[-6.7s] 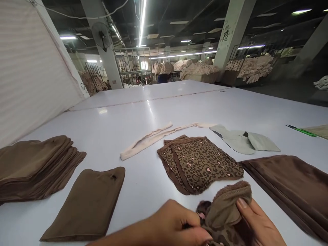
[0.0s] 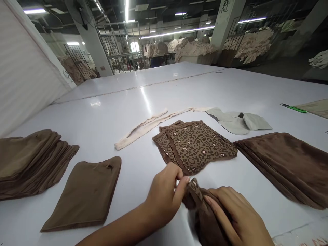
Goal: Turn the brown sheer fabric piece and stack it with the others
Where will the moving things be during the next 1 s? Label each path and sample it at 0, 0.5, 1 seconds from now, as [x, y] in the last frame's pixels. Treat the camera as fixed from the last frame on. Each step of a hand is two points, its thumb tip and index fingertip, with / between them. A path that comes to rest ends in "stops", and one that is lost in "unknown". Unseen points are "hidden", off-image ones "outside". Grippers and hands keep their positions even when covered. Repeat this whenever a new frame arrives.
left hand: [190, 181]/[185, 190] [192, 200]/[197, 197] [191, 192]/[193, 193]

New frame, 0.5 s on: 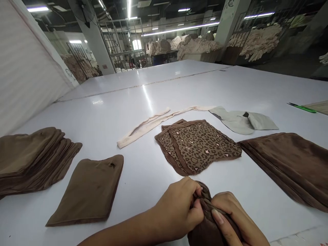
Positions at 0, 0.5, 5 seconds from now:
brown fabric piece with leopard-print lining: [206, 220] [204, 214] [203, 205]
left hand: [195, 202]/[200, 199] [193, 194]/[196, 195] [195, 211]/[199, 208]

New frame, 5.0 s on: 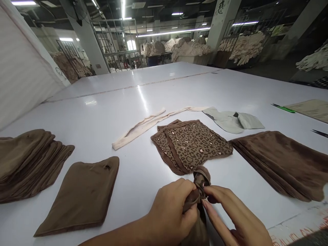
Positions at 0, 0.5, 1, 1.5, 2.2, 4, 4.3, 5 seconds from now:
brown fabric piece with leopard-print lining: [199, 202] [206, 204] [205, 216] [206, 214] [203, 217] hidden [200, 207] [194, 217]
left hand: [191, 208]/[196, 205] [208, 241]/[206, 234] [198, 204]/[203, 203] [197, 188]/[195, 199] [198, 189]/[186, 197] [168, 154]/[163, 158] [200, 202]/[196, 208] [202, 186]/[203, 194]
right hand: [209, 207]/[204, 192] [212, 196]/[209, 196] [209, 197]/[206, 204] [213, 201]/[206, 197] [218, 197]/[209, 201] unknown

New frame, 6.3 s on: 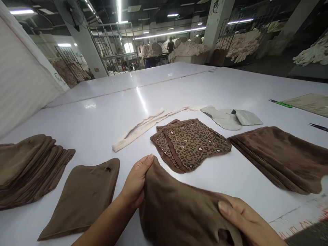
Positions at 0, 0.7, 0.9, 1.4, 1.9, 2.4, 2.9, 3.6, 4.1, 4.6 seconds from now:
brown fabric piece with leopard-print lining: [182, 212] [184, 214] [182, 213] [184, 217] [172, 213] [174, 205] [180, 198] [188, 194] [190, 214] [187, 197]
left hand: [156, 155]/[155, 165] [199, 191]/[200, 195] [195, 191]/[196, 187] [195, 180]/[179, 195] [181, 162]/[173, 179] [173, 175]/[162, 186] [174, 180]/[178, 190] [193, 210]/[176, 217] [206, 201]/[198, 194] [208, 205]/[192, 206]
right hand: [216, 202]/[198, 202] [202, 188]/[197, 178] [202, 190]/[196, 192] [196, 193]/[201, 212] [183, 203]/[184, 190] [187, 193]/[181, 193] [191, 189]/[188, 192] [213, 185]/[209, 177] [215, 192]/[205, 193] [204, 199]/[201, 201]

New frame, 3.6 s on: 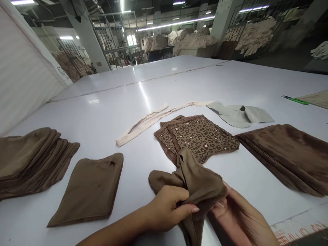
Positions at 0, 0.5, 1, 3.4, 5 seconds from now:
brown fabric piece with leopard-print lining: [194, 191] [197, 212] [194, 195] [198, 202] [203, 215]
left hand: [198, 208]/[180, 213] [214, 200]/[205, 193] [217, 205]/[199, 205] [198, 170]/[197, 166] [213, 186]/[211, 188]
right hand: [221, 184]/[216, 175] [224, 191]/[212, 191] [212, 198]/[208, 200] [243, 189]/[239, 169] [218, 188]/[216, 192]

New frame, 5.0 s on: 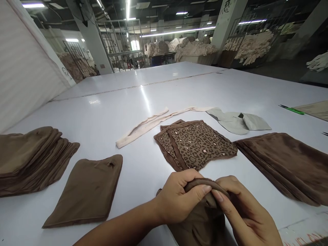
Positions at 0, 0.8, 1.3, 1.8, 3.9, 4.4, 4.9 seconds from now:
brown fabric piece with leopard-print lining: [200, 219] [204, 217] [217, 198] [211, 182] [125, 178] [81, 184] [80, 193]
left hand: [210, 190]/[208, 192] [211, 208]/[201, 197] [178, 177]/[178, 169] [170, 141]/[169, 133] [118, 164]/[123, 168] [46, 195]/[47, 193] [52, 202]/[49, 189]
right hand: [215, 192]/[213, 195] [228, 193]/[219, 184] [264, 184]/[258, 175] [256, 152]/[250, 143] unknown

